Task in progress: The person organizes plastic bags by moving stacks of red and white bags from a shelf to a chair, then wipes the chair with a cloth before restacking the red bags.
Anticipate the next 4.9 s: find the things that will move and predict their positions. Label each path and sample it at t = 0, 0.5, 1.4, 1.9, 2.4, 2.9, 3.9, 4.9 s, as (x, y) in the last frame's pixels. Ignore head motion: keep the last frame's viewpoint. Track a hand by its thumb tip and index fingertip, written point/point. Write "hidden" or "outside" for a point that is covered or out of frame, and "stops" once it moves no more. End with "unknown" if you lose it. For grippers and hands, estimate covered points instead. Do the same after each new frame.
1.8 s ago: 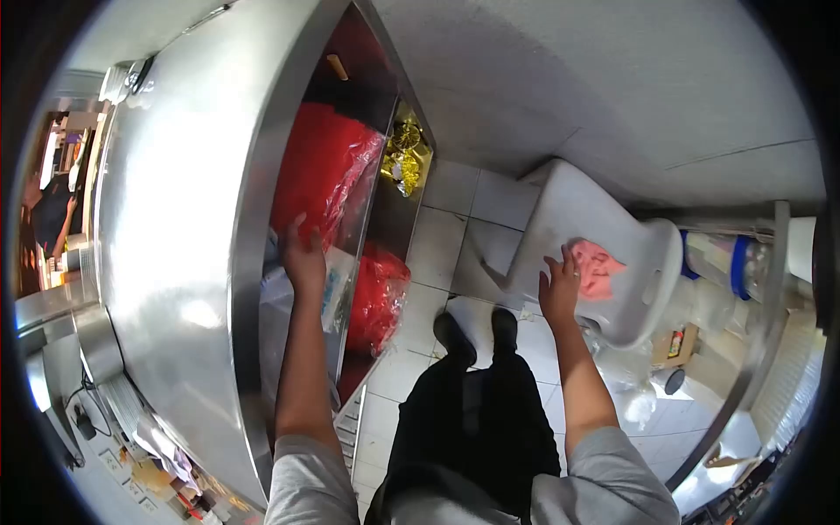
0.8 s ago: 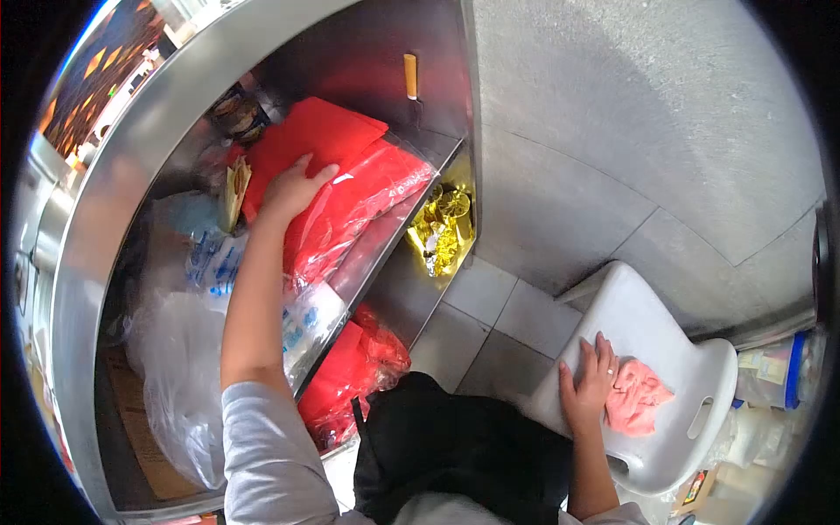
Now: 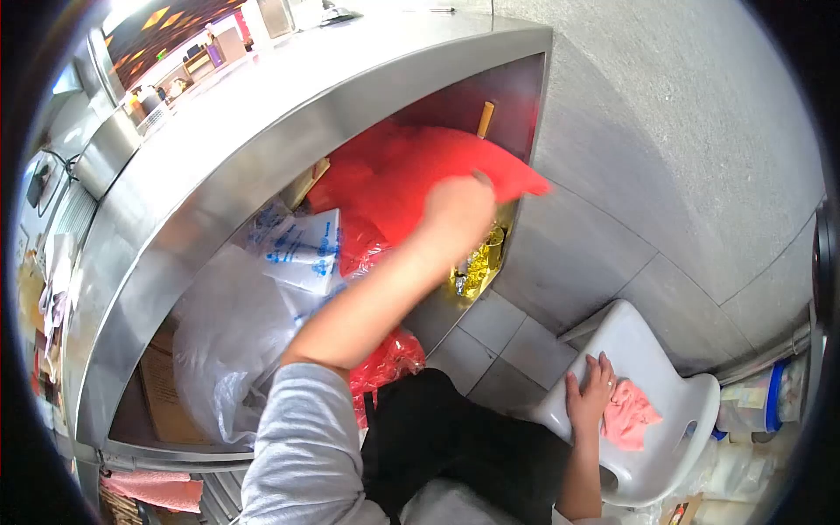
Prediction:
loose stack of red tote bags: (417, 171) (548, 311) (642, 407) stops
plastic-wrapped pack of red bags: (361, 243) (361, 243) (394, 188) (429, 219) (435, 222) (440, 225) (451, 232) (482, 241)
left hand: (476, 196)/(470, 187) (545, 404)/(554, 355) (415, 213)/(406, 210) (478, 231)/(468, 234) (458, 216)/(456, 190) unknown
right hand: (571, 378)/(591, 360) (562, 349)/(573, 330) (601, 497)/(600, 497) (546, 354)/(548, 342) (534, 227)/(525, 220) (592, 252)/(588, 243) (555, 283)/(551, 263) (510, 299)/(513, 298)

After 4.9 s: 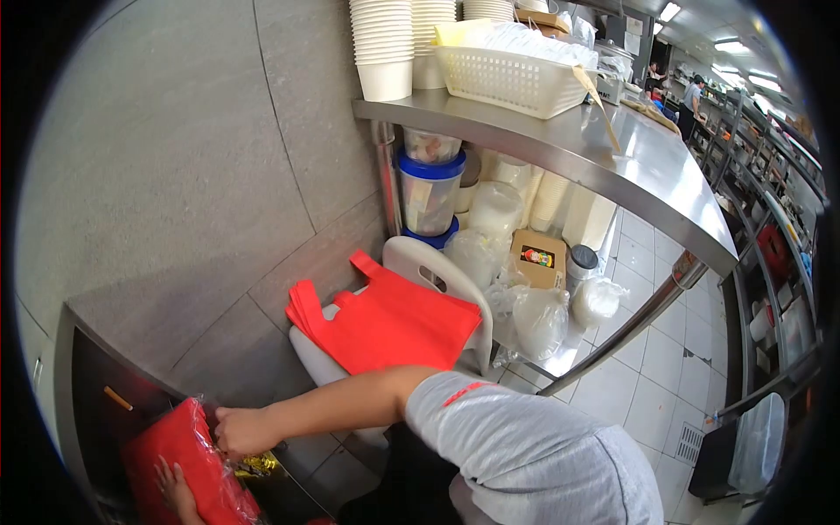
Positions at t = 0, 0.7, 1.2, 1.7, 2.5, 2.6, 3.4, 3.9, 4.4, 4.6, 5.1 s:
plastic-wrapped pack of red bags: (188, 470) (189, 463) (187, 462) (188, 468) (181, 495) (178, 495) (182, 493) (192, 482) (233, 467) (227, 424) (361, 345)
right hand: (243, 457)/(244, 454) (260, 495)/(259, 488) (265, 503)/(256, 494) (294, 493)/(291, 486) (304, 485)/(287, 491) (293, 488)/(279, 488) (194, 455)/(205, 465) (213, 433)/(212, 427) (288, 381)/(286, 374) (342, 328)/(339, 322) (456, 292)/(456, 292)

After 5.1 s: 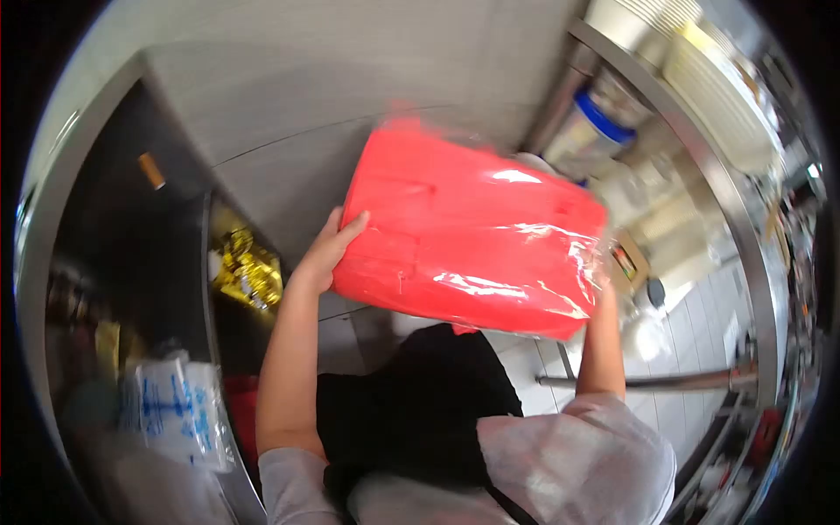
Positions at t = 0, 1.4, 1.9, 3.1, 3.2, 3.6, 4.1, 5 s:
loose stack of red tote bags: (486, 234) (486, 234) (486, 234) (405, 8) (355, 64) (369, 241) (188, 216) (164, 269)
plastic-wrapped pack of red bags: (472, 234) (474, 253) (475, 255) (471, 237) stops
left hand: (364, 212)/(361, 210) (382, 237)/(370, 232) (375, 234)/(366, 232) (292, 235)/(329, 208) (263, 259)/(322, 202) (251, 335)/(284, 288) (73, 282)/(88, 227) (132, 331)/(110, 326)
right hand: (568, 243)/(563, 242) (564, 232)/(581, 226) (559, 240)/(563, 234) outside outside (420, 151)/(413, 140) (273, 125)/(274, 121) (206, 222)/(212, 202)

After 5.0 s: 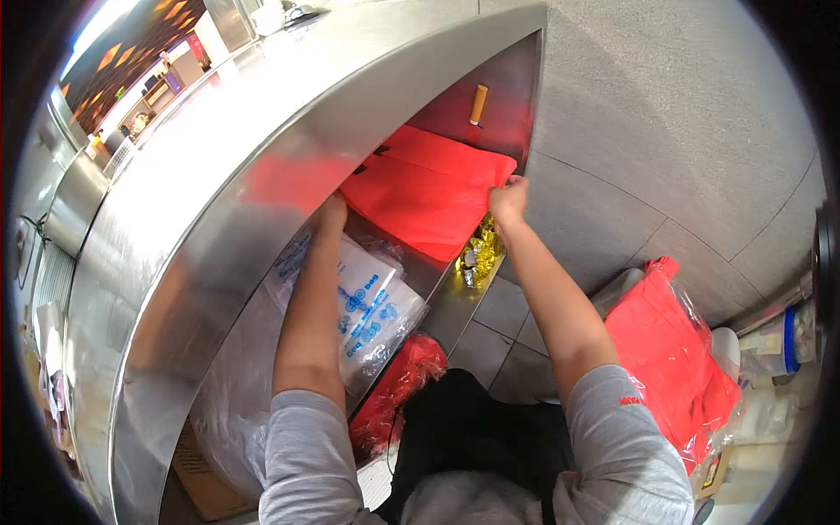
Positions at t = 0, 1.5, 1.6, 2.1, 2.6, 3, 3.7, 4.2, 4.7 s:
pack of yellow and pastel sheets: hidden (272, 225) (275, 217) (325, 156) (625, 226) hidden hidden hidden hidden
left hand: (346, 202)/(325, 180) (249, 198)/(214, 201) (246, 198)/(220, 199) (277, 164)/(260, 158) (524, 219)/(516, 181) (580, 243)/(562, 169) (597, 243)/(577, 167) (435, 197)/(409, 172) (308, 215)/(295, 202)
right hand: (494, 186)/(509, 176) (493, 184)/(506, 174) (493, 184)/(506, 174) (493, 193)/(507, 159) (661, 266)/(673, 221) unknown

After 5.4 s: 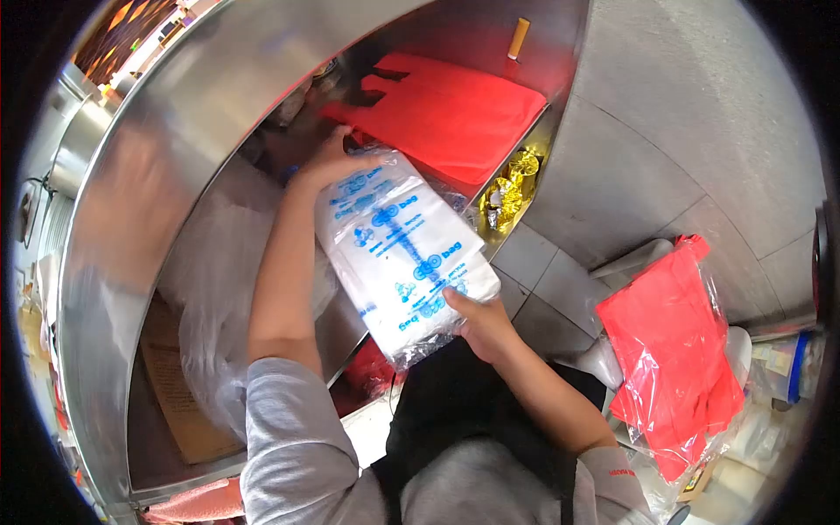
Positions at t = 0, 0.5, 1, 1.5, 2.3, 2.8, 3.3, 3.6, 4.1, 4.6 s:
small blue-printed pack of white bags: (394, 234) (400, 211) (543, 328) (615, 296) (439, 356) (616, 346) (680, 334) stops
large stack of white plastic bags: (427, 302) (422, 285) (422, 285) (395, 222) (512, 300) (512, 300) (512, 300) (500, 291) (496, 296) (485, 300)
clear blue-printed plastic wrapper: (430, 312) (429, 291) (429, 291) (404, 242) (411, 242) (461, 275) (424, 249) stops
left hand: (378, 164)/(347, 133) (380, 160)/(373, 145) (393, 130)/(376, 104) (329, 109)/(325, 105) (340, 171)/(326, 150) (473, 138)/(462, 105) (437, 302)/(405, 247) (412, 281)/(381, 240) (427, 270)/(378, 229) (431, 261)/(386, 223)
right hand: (447, 292)/(448, 274) (494, 255)/(551, 202) (558, 327)/(568, 306) (643, 306)/(660, 297) (441, 344)/(438, 310) (646, 343)/(661, 318) (527, 330)/(525, 321) (519, 305)/(523, 297) (513, 309)/(523, 294) (493, 312)/(493, 305)

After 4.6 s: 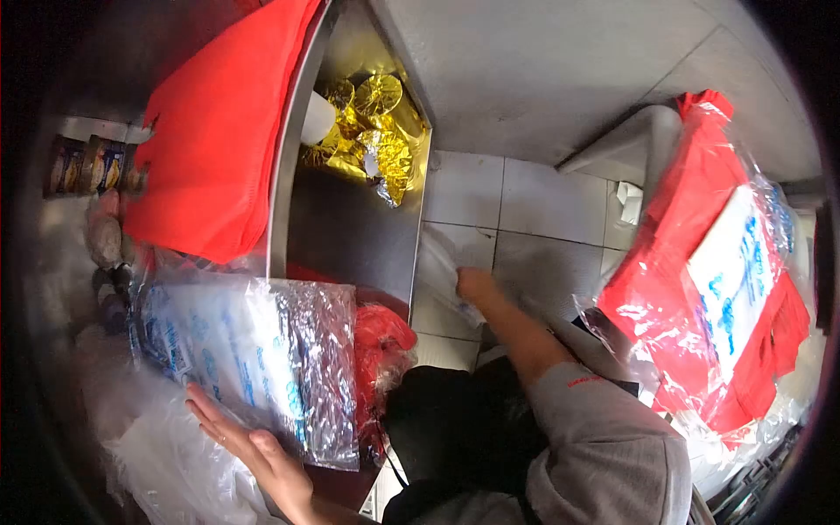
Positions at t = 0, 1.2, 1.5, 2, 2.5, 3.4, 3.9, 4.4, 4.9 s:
large stack of white plastic bags: (446, 273) (486, 474) (532, 392) (479, 367) (500, 373) (409, 473) (450, 432) (585, 468) (551, 440)
clear blue-printed plastic wrapper: (262, 361) (262, 361) (262, 361) (262, 361) (262, 361) (210, 368) (281, 397) (478, 323) (492, 394)
left hand: (256, 436)/(193, 390) outside/(428, 482) (408, 408)/(438, 361) (470, 375)/(465, 346) (507, 407)/(457, 347) (260, 496)/(245, 471) outside (551, 503)/(579, 505) (526, 483)/(534, 462)
right hand: (463, 285)/(458, 274) (648, 466)/(646, 301) (667, 382)/(574, 333) (492, 454)/(530, 343) (505, 442)/(496, 363) outside/(413, 477) (502, 487)/(473, 440) (593, 514)/(610, 419) (617, 418)/(569, 397)

